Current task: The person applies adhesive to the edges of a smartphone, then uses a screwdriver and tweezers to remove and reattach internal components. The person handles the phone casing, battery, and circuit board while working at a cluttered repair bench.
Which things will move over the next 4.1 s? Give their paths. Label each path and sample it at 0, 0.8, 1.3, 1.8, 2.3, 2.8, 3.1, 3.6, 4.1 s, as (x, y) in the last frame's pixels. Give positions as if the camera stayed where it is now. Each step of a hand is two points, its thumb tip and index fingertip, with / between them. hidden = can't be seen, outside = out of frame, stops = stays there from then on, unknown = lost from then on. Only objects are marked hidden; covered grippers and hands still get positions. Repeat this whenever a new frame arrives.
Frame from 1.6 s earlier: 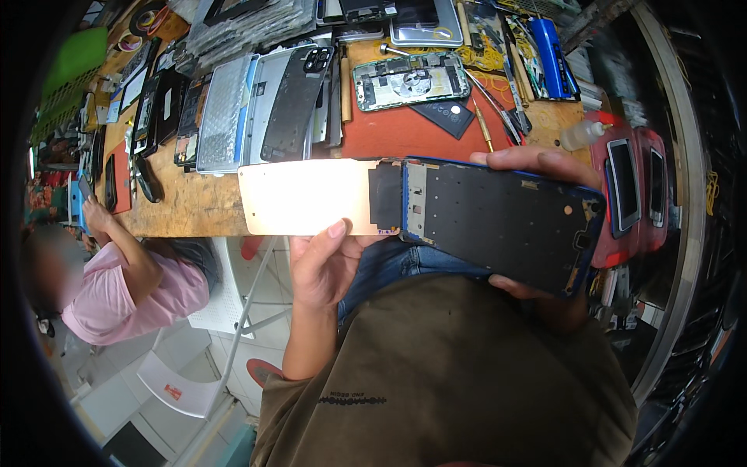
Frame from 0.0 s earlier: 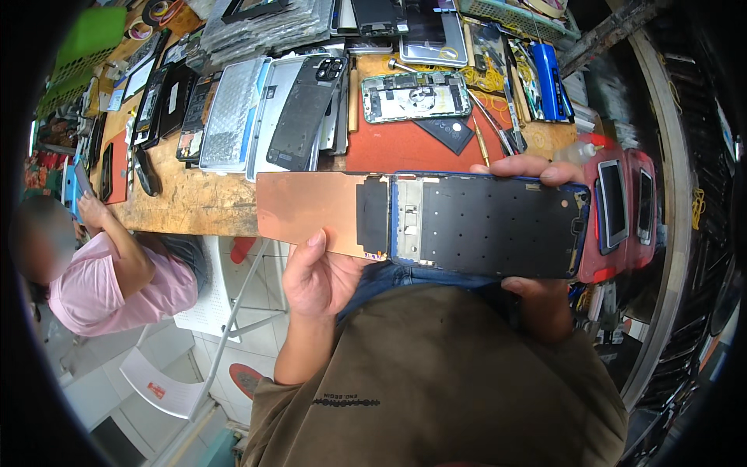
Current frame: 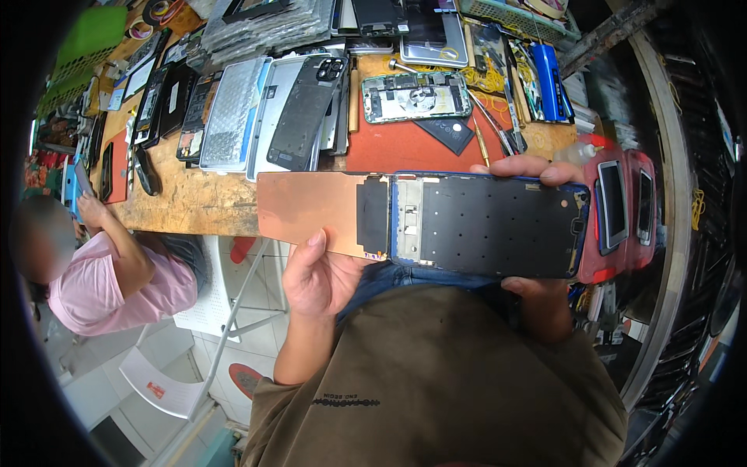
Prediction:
copper-backed phone display panel: (324, 212) (308, 205) (302, 192) (304, 198) (283, 199) (294, 202) (293, 201) (276, 193) (278, 185)
blue-framed smartphone body: (490, 225) (485, 215) (458, 237) (448, 242) (447, 243) (449, 246) (451, 246) (456, 234) (460, 234)
left hand: (308, 247)/(328, 187) (318, 229)/(325, 189) (330, 207)/(342, 182) (301, 207)/(326, 192) (296, 210)/(307, 188) (297, 208)/(321, 190) (296, 214)/(321, 195) (330, 206)/(335, 184) (310, 189)/(333, 200)
right hand: (500, 290)/(549, 171) (488, 274)/(531, 170) (445, 296)/(507, 210) (435, 307)/(504, 213) (440, 307)/(507, 216) (442, 313)/(513, 220) (445, 315)/(515, 221) (453, 293)/(520, 203) (456, 296)/(526, 207)

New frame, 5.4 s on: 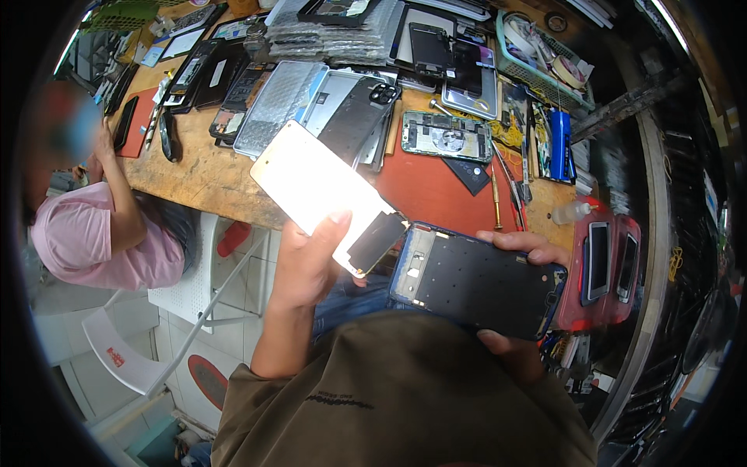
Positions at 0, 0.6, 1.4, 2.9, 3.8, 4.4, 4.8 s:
copper-backed phone display panel: (328, 196) (325, 194) (295, 187) (406, 237) (393, 254) stops
blue-framed smartphone body: (480, 281) (478, 290) (459, 217) (437, 214) stops
left hand: (342, 211)/(357, 201) (327, 208)/(348, 202) (305, 200)/(322, 190) (389, 233)/(392, 209) (381, 250)/(390, 254) (379, 255)/(389, 259) (377, 256)/(390, 260)
right hand: (474, 339)/(536, 256) (476, 344)/(530, 257) (448, 250)/(458, 171) (415, 248)/(425, 239) (407, 262)/(416, 253) stops

